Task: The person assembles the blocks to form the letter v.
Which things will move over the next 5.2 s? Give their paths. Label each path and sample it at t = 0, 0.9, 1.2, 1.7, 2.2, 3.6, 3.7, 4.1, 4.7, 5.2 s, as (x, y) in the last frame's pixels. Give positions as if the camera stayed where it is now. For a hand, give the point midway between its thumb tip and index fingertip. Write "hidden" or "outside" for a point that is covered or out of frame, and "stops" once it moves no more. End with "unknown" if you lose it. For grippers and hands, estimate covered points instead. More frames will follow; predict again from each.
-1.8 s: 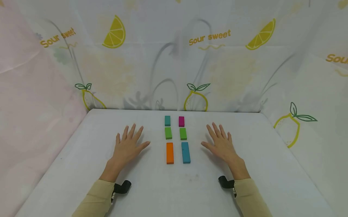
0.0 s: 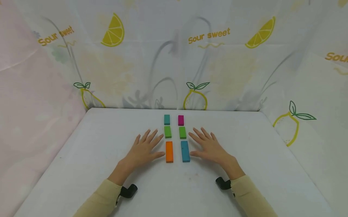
long orange block: (169, 152) (169, 152) (169, 152) (169, 152) (169, 151) (169, 157) (169, 158) (169, 161) stops
right hand: (187, 143) (181, 152) unknown

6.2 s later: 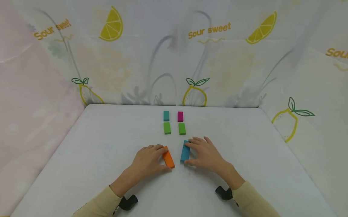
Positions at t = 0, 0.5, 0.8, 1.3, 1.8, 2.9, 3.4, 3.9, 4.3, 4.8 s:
left hand: (166, 160) (166, 160) (166, 160) (166, 160) (166, 160) (168, 164) (173, 169) (177, 173) stops
right hand: (182, 154) (179, 159) (178, 159) (177, 160) (178, 160) (179, 154) (180, 145) (180, 138) (180, 135) (179, 132)

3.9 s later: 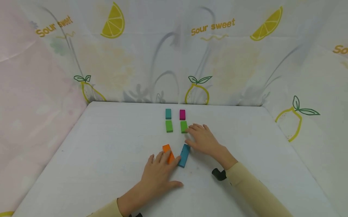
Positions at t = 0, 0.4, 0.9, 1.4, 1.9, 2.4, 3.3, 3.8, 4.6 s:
short green block: (184, 127) (184, 127) (184, 127) (184, 127) (184, 127) (183, 127) (185, 126) (187, 130) (188, 136)
right hand: (183, 137) (182, 133) (181, 131) (180, 129) (181, 128) (180, 128) (182, 128) (184, 131) (185, 137)

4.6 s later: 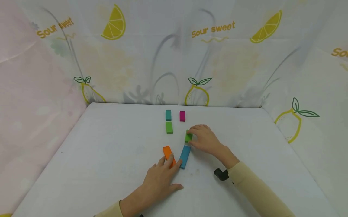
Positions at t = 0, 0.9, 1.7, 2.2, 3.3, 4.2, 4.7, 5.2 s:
right hand: (185, 138) (186, 142) (185, 143) (185, 143) (186, 143) (185, 137) (188, 130) (188, 128)

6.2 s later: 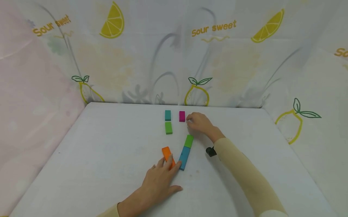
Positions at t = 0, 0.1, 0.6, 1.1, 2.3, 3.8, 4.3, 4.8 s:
short magenta block: (182, 116) (182, 116) (182, 116) (182, 116) (182, 117) (185, 117) (187, 116) (189, 119)
right hand: (185, 122) (185, 121) (183, 118) (181, 115) (180, 117) (183, 118) (184, 118) (187, 120)

